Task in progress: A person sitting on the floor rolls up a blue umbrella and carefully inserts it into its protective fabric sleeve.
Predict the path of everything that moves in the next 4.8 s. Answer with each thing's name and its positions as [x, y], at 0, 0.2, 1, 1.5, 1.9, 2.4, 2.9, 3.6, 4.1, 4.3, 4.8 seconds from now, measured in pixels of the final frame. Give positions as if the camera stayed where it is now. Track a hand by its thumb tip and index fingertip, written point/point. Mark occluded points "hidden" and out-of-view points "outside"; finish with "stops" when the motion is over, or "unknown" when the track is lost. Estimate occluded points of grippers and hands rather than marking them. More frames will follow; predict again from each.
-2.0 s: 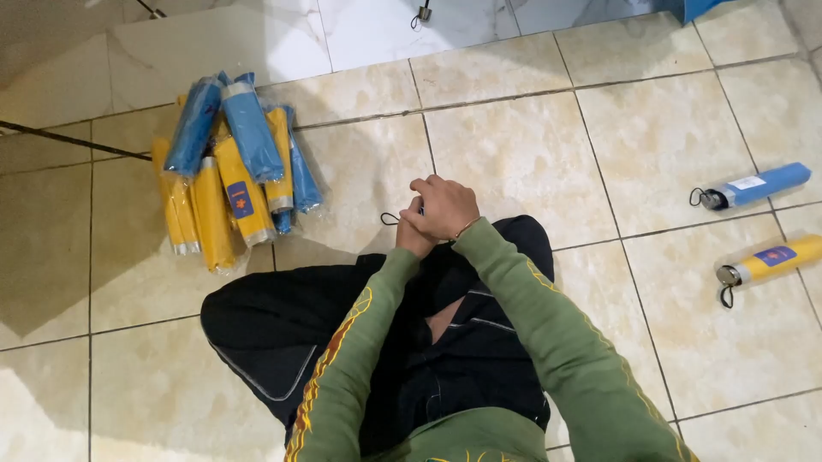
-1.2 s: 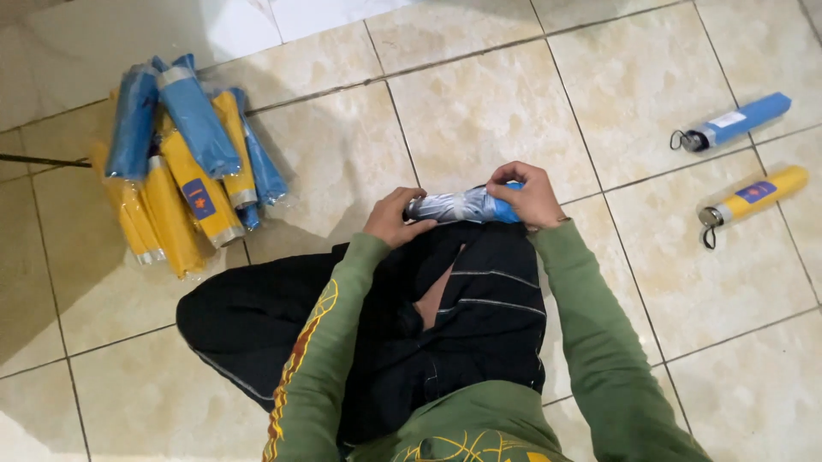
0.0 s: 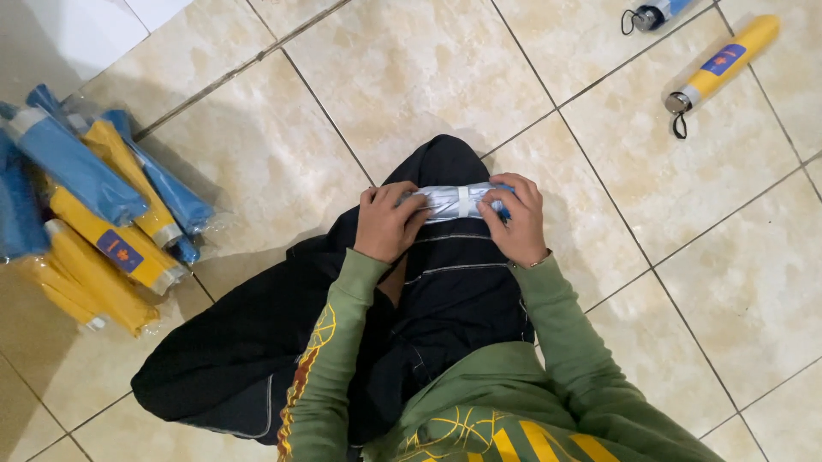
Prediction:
folded blue and silver umbrella: [452, 201] [452, 205] [454, 208] [453, 208] [452, 209] [451, 210] [450, 212] [451, 208] [455, 218] stops
left hand: [429, 210]/[425, 203] [427, 208]/[423, 205] [429, 207]/[416, 211] [424, 202]/[421, 203] [423, 203]/[415, 207] [420, 201]/[412, 209] [419, 203]/[412, 211] [425, 205]/[416, 209] [428, 207]/[419, 211] [424, 205]/[414, 209] [427, 227]/[420, 226]
right hand: [480, 202]/[486, 200] [482, 202]/[487, 203] [484, 204]/[488, 208] [480, 206]/[486, 207] [480, 203]/[486, 209] [479, 204]/[485, 208] [478, 205]/[484, 208] [480, 200]/[487, 204] [485, 205]/[491, 206] [484, 213]/[490, 206] [477, 224]/[484, 220]

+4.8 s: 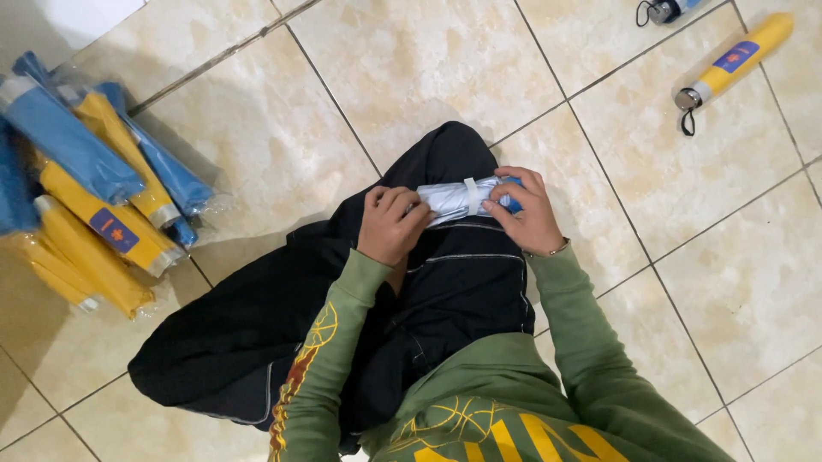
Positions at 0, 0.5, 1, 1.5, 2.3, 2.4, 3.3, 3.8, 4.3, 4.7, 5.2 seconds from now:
folded blue and silver umbrella: [457, 200] [457, 198] [456, 196] [453, 195] [446, 195] stops
right hand: [485, 204]/[493, 199] [486, 201]/[494, 200] [487, 198]/[495, 197] [490, 191]/[495, 193] [487, 193]/[493, 194] stops

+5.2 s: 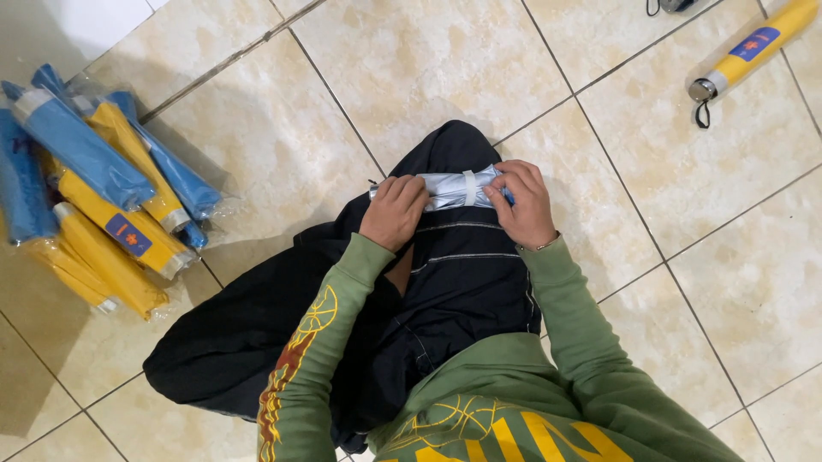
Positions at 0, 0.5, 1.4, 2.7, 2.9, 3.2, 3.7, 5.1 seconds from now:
left hand: [432, 197]/[424, 195] [444, 210]/[426, 199] [439, 202]/[430, 190] [441, 207]/[433, 204] [438, 200]/[432, 201] [433, 200]/[424, 198] stops

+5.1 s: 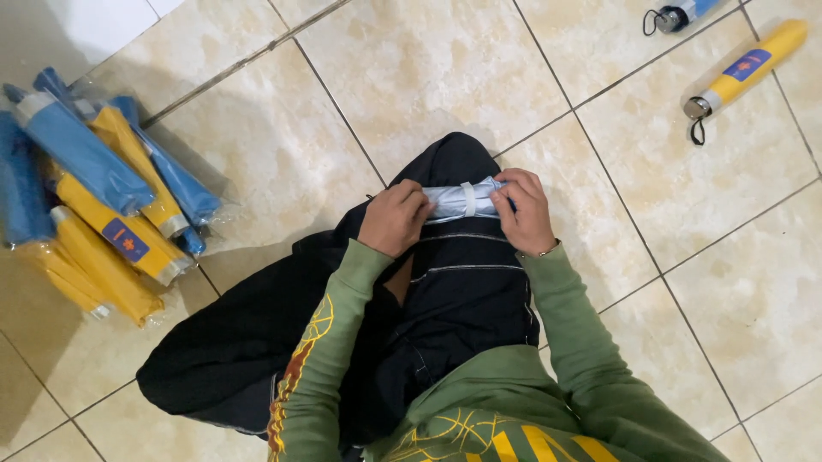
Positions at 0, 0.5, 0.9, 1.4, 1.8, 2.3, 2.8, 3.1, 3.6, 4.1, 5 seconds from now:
left hand: [432, 206]/[423, 206] [429, 202]/[420, 204] [429, 201]/[421, 203] [430, 204]/[421, 207] [434, 205]/[424, 206] [432, 196]/[419, 200] [428, 193]/[413, 196] [432, 192]/[419, 195] [431, 191]/[419, 195] [415, 189]/[410, 186] [443, 220]/[435, 214]
right hand: [493, 192]/[500, 203] [487, 198]/[490, 194] [491, 192]/[498, 200] [486, 200]/[495, 200] [492, 192]/[503, 207] [491, 186]/[506, 204] [489, 184]/[507, 204] [493, 183]/[512, 206] [493, 199]/[498, 195] [496, 194]/[498, 192] [491, 218]/[497, 202]

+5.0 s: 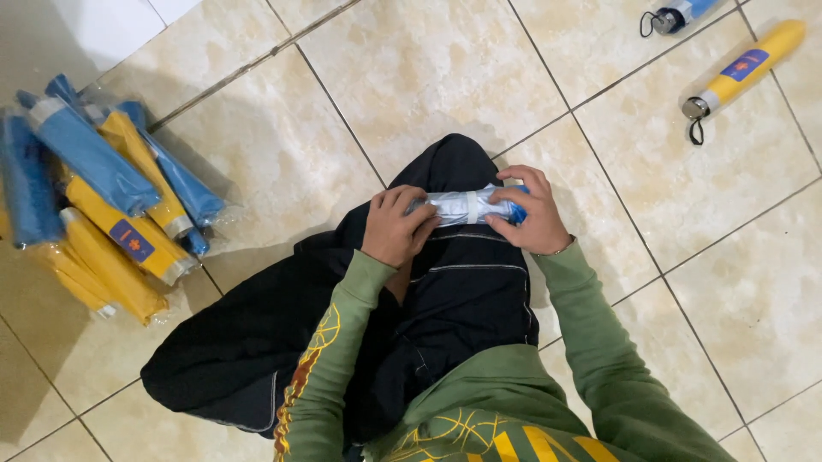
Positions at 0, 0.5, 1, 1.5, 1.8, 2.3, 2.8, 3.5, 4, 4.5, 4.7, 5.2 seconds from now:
left hand: [439, 219]/[431, 213] [434, 214]/[426, 213] [433, 206]/[425, 210] [436, 205]/[426, 202] [439, 222]/[430, 216] [433, 214]/[421, 216] [435, 204]/[424, 208] [441, 213]/[432, 201] [434, 205]/[425, 208] [435, 198]/[423, 206] [432, 194]/[422, 200] [438, 223]/[426, 212]
right hand: [487, 216]/[492, 201] [487, 217]/[493, 211] [492, 205]/[499, 206] [494, 200]/[500, 200] [491, 212]/[496, 205] [495, 211]/[500, 209] [500, 197]/[504, 198] [488, 204]/[497, 196] [491, 196]/[500, 199] [499, 190]/[505, 192] [495, 188]/[498, 183] [486, 208]/[496, 200]

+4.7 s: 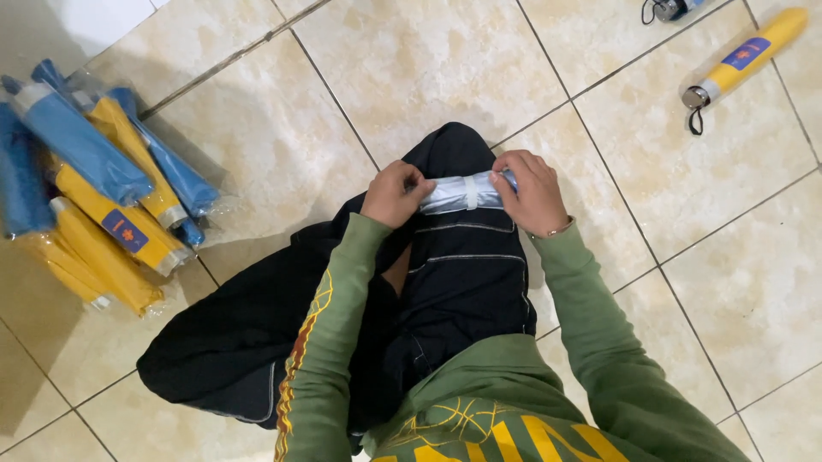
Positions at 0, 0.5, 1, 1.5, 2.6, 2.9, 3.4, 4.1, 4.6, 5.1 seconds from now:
left hand: [430, 185]/[420, 191] [436, 214]/[424, 204] [430, 207]/[422, 207] [426, 196]/[418, 204] [426, 189]/[415, 199] [424, 185]/[415, 188] [429, 203]/[427, 198] [423, 190]/[417, 198] stops
right hand: [493, 179]/[496, 174] [485, 199]/[494, 191] [490, 195]/[500, 194] [492, 192]/[501, 192] [495, 184]/[504, 181] [486, 191]/[488, 181] [486, 196]/[486, 189] [490, 189]/[495, 188] [488, 192]/[485, 179] [492, 185]/[499, 185]

